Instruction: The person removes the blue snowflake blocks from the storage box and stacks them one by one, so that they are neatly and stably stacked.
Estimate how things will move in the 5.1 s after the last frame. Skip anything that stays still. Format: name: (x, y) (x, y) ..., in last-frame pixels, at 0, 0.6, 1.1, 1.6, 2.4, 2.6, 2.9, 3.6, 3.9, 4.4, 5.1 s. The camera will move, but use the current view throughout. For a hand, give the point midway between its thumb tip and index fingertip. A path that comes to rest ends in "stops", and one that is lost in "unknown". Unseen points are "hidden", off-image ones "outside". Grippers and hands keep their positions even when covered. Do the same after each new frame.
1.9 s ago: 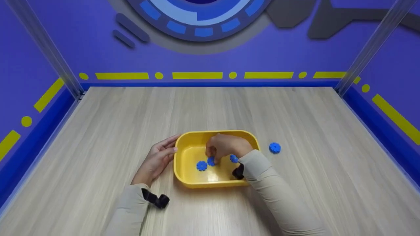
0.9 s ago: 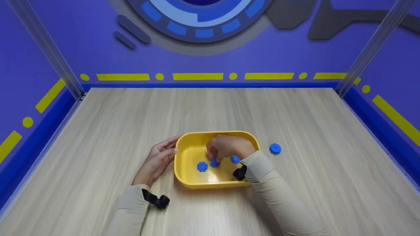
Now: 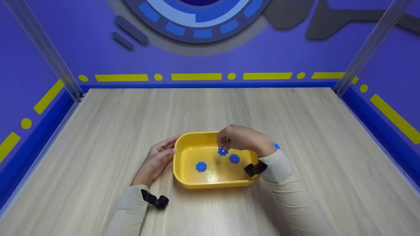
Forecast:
blue snowflake block: (223, 151) (236, 143) (249, 140) (259, 142) (273, 144) (274, 145) stops
right hand: (225, 151) (238, 143) (252, 141) (263, 142) (277, 143) (278, 145) (279, 145) (279, 145) (279, 144) (277, 137) (257, 138)

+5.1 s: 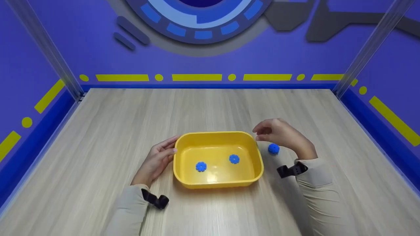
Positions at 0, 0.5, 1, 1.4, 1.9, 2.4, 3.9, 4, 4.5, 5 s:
blue snowflake block: (234, 159) (234, 159) (234, 159) (233, 159) (231, 159) (231, 160) (234, 152) (234, 152) (239, 146) (250, 142)
right hand: (257, 138) (243, 147) (234, 156) (234, 161) (234, 163) (233, 161) (235, 152) (235, 151) (241, 145) (254, 142)

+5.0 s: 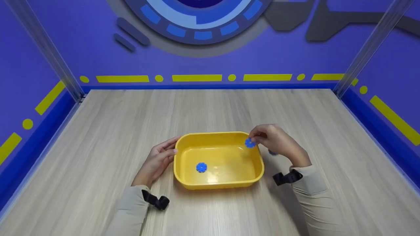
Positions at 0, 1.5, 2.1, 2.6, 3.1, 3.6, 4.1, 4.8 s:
blue snowflake block: (250, 142) (275, 146) stops
right hand: (254, 143) (279, 146) (280, 145) (279, 145) (271, 141) (257, 139) (234, 146) (212, 161)

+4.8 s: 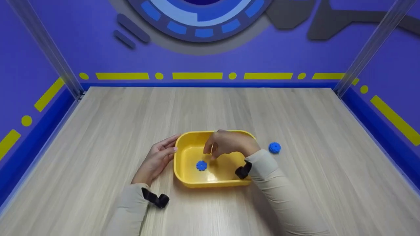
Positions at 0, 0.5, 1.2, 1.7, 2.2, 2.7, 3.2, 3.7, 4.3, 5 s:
blue snowflake block: (201, 165) (201, 165) (200, 166) (202, 166) (203, 165) (201, 159) (206, 156) (215, 149) (236, 141) (260, 137)
right hand: (212, 159) (204, 168) (203, 170) (204, 170) (206, 169) (204, 163) (207, 156) (216, 149) (239, 140) (264, 136)

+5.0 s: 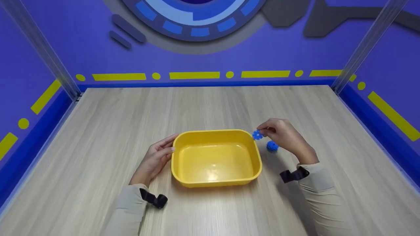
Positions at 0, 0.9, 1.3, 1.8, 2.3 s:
blue snowflake block: (257, 135) (273, 139) (274, 142) stops
right hand: (262, 134) (277, 139) (279, 140) stops

